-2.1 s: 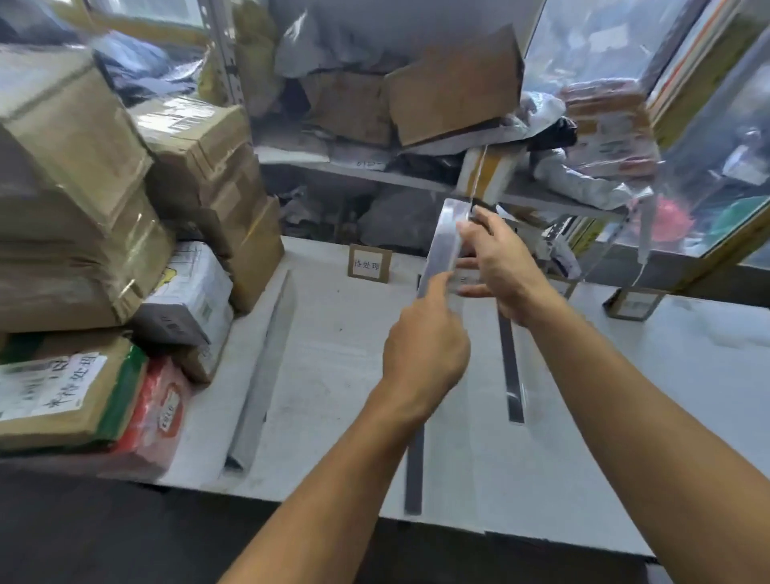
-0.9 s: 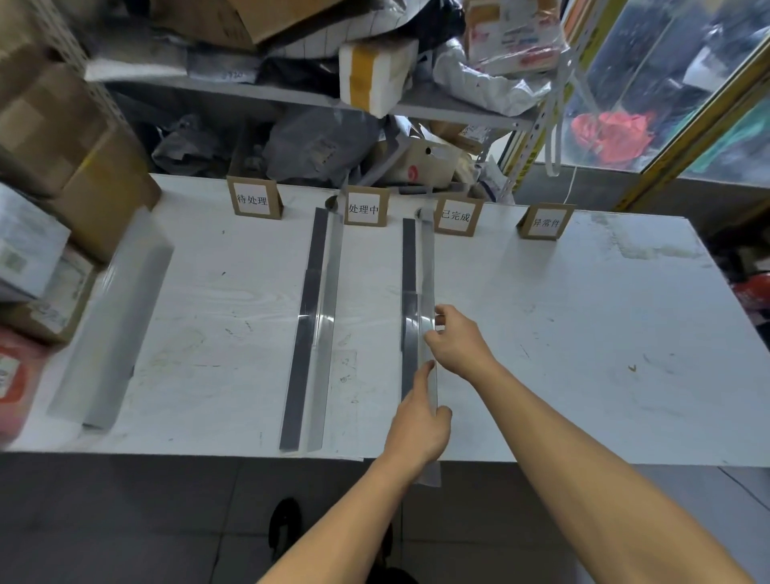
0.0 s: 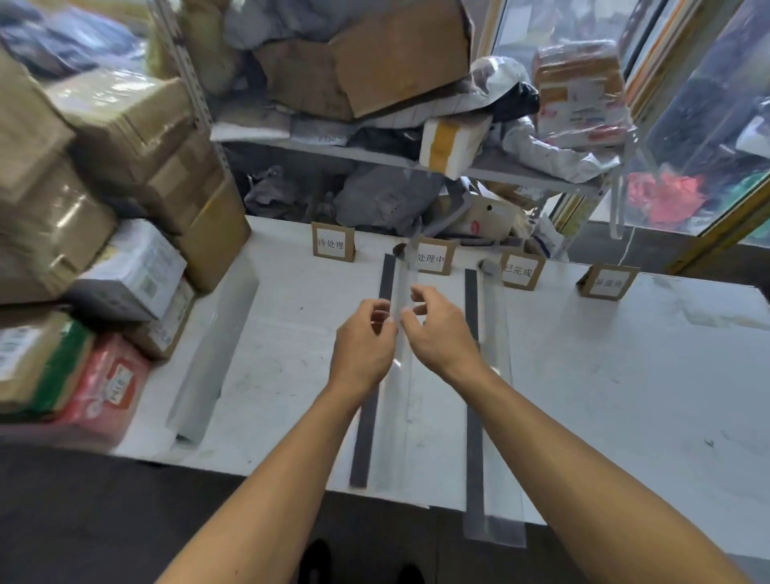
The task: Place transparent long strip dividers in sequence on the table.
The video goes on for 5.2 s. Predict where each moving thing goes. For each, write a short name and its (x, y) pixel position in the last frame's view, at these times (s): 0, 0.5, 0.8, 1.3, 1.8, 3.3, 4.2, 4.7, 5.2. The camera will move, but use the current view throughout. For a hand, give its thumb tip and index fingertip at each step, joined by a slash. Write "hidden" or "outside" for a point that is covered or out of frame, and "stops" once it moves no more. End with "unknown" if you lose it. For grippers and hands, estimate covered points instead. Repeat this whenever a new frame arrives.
clear divider with black strip: hidden (231, 315) (235, 308) (232, 218) (536, 253) (571, 347) (581, 349) (580, 340) (580, 340)
left hand: (391, 315)/(387, 300) (205, 335)/(197, 320) (197, 337)/(204, 324) (197, 250)/(192, 217) (578, 260)/(575, 229) (611, 323)/(591, 300) (643, 345)/(612, 318) (619, 301)/(597, 285) (413, 241)/(413, 231)
right hand: (403, 306)/(411, 283) (221, 326)/(239, 313) (199, 331)/(220, 323) (247, 242)/(242, 257) (572, 204)/(564, 192) (600, 288)/(600, 287) (615, 305)/(612, 295) (613, 263)/(621, 251) (417, 228)/(425, 210)

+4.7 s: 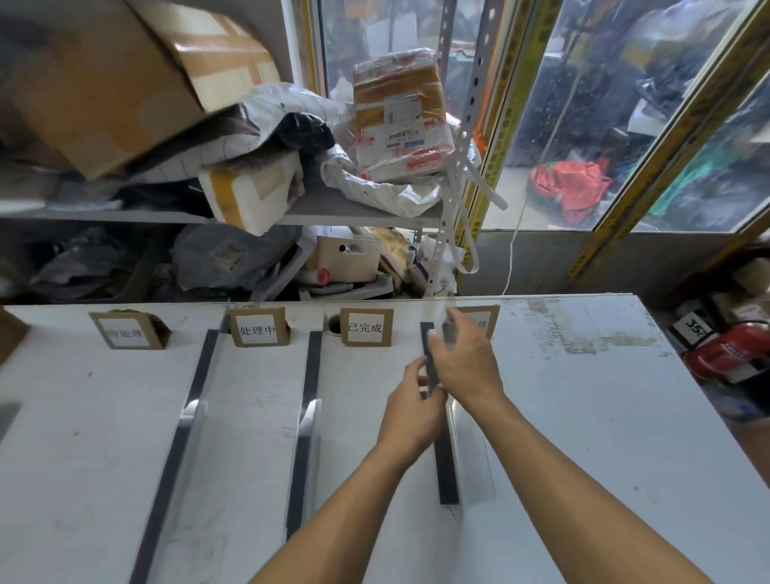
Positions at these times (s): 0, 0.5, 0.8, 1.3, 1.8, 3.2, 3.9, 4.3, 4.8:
clear divider with black strip: hidden hidden outside outside outside (480, 561) (472, 556) (472, 551) (460, 517)
left hand: (444, 376)/(426, 352) (104, 372)/(111, 353) outside outside outside outside/(476, 522) outside/(486, 526) outside/(490, 525) (425, 511)/(405, 458)
right hand: (430, 328)/(446, 306) (97, 357)/(131, 318) outside outside outside (470, 504)/(474, 483) (485, 497)/(485, 467) (485, 500)/(488, 471) (417, 449)/(431, 411)

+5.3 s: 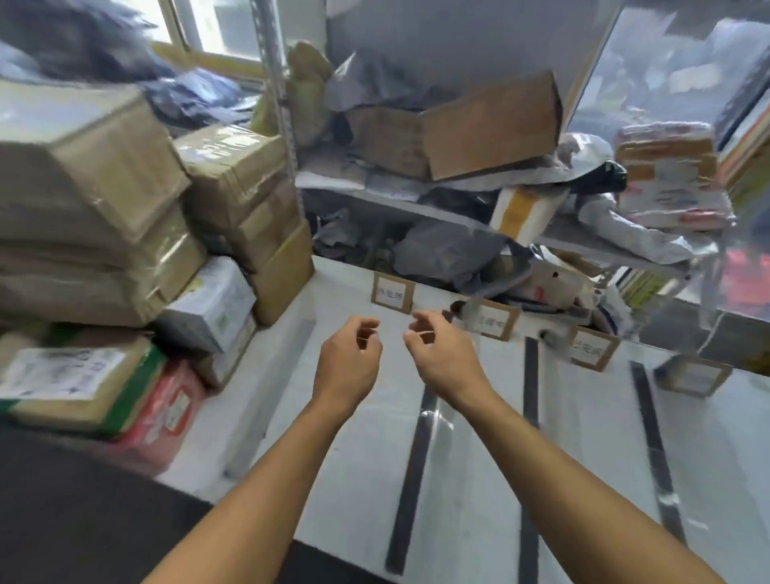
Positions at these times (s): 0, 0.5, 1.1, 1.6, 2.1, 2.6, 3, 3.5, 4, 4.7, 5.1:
clear divider with black strip: (271, 397) (270, 348) (258, 265) (523, 264) outside outside outside outside (765, 472) stops
clear divider with black strip: hidden hidden (258, 410) (258, 410) (258, 410) (258, 410) (258, 410) (258, 410) (258, 410) (258, 410) (271, 368)
left hand: (374, 332)/(376, 318) (258, 389)/(263, 368) (245, 306)/(255, 281) (517, 311)/(526, 278) outside outside outside outside outside (291, 379)/(280, 356) (260, 402)/(261, 374)
right hand: (403, 327)/(409, 309) (268, 376)/(290, 356) (282, 349)/(291, 356) (530, 259)/(534, 255) outside outside outside outside outside (336, 364)/(347, 350) (282, 382)/(302, 369)

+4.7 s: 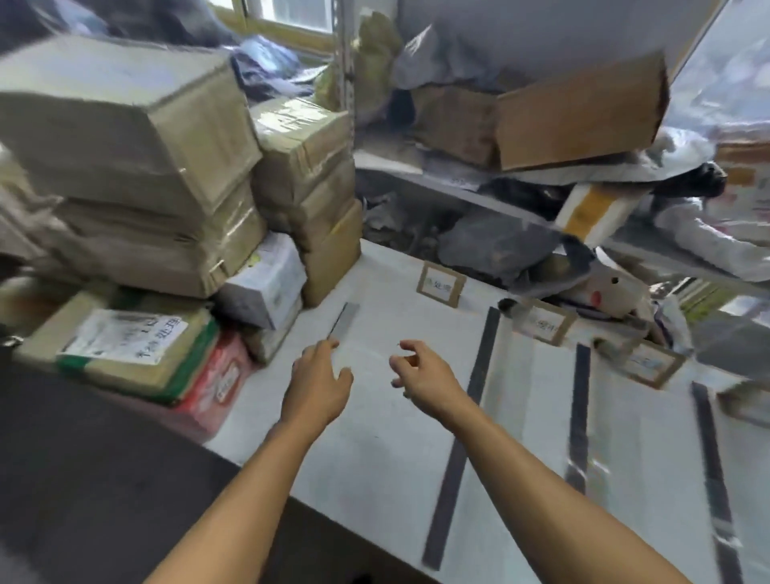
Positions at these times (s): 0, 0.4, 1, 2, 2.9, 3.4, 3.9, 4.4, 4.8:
clear divider with black strip: (331, 349) (319, 350) (478, 276) outside outside outside outside outside outside
left hand: (344, 365)/(333, 340) (309, 383)/(310, 355) (473, 325)/(473, 289) outside outside outside outside outside outside
right hand: (392, 355)/(399, 341) (332, 367)/(349, 355) (473, 278)/(492, 260) outside outside outside outside outside outside

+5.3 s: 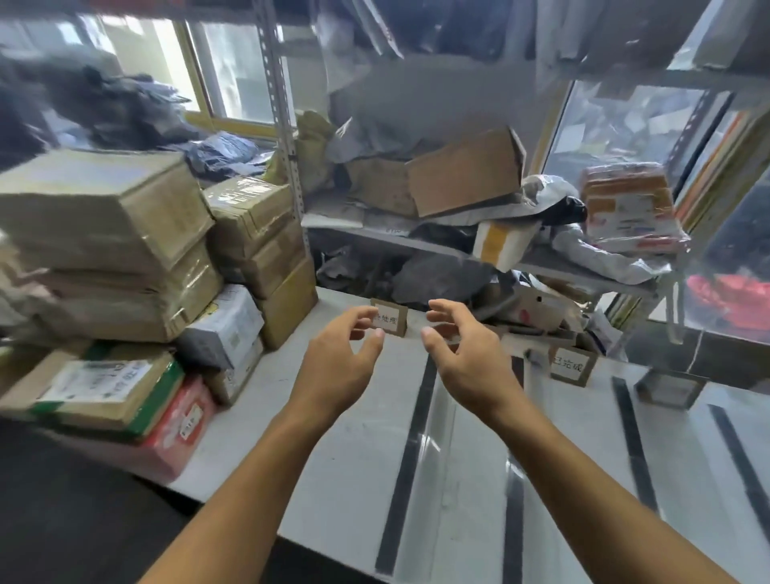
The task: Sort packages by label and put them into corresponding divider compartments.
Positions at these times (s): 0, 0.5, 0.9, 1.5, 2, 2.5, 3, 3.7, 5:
large cardboard box labeled 已完成: (102, 211) (102, 211) (86, 200) (49, 170) (190, 172) (338, 310) (438, 338) (661, 408) (605, 431)
left hand: (383, 326)/(378, 306) (187, 266)/(188, 248) (112, 209)/(44, 192) (58, 171)/(12, 184) (113, 194)/(130, 148) (267, 334)/(294, 289) (366, 358)/(390, 308) (637, 421)/(637, 380) (614, 447)/(591, 415)
right hand: (422, 327)/(427, 297) (261, 280)/(269, 257) (175, 153)/(199, 151) (132, 130)/(150, 150) (253, 180)/(250, 165) (370, 348)/(367, 319) (482, 391)/(483, 354) (738, 446)/(730, 434) (670, 442)/(671, 454)

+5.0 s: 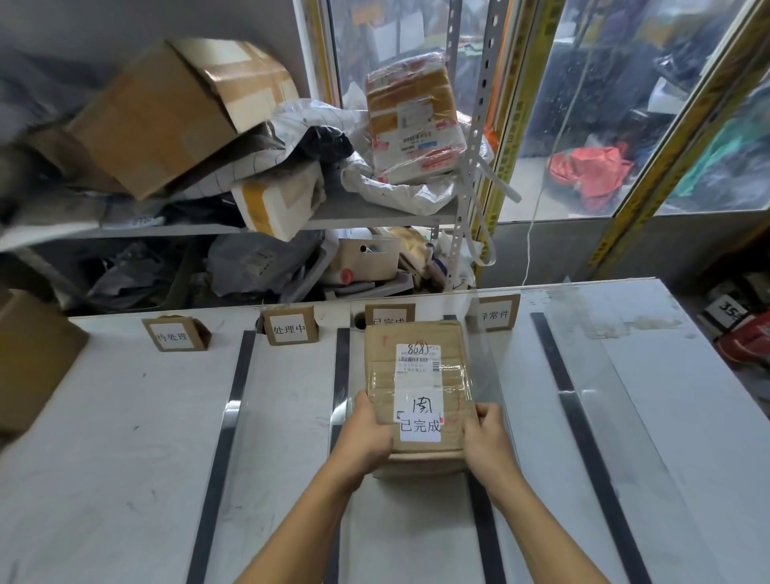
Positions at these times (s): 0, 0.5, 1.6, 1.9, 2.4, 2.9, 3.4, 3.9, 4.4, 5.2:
large cardboard box labeled 已完成: (419, 395) (416, 394) (443, 386) stops
small cardboard box labeled 处理中: outside outside outside outside outside outside outside (83, 437) (267, 408) (281, 405)
left hand: (405, 432)/(386, 396) (390, 423)/(374, 389) outside outside outside outside outside outside (210, 436)/(216, 399) (235, 421)/(231, 393)
right hand: (464, 398)/(466, 411) (462, 400)/(466, 405) outside outside outside outside outside (64, 505)/(73, 452) (281, 441)/(265, 410) (306, 417)/(289, 410)

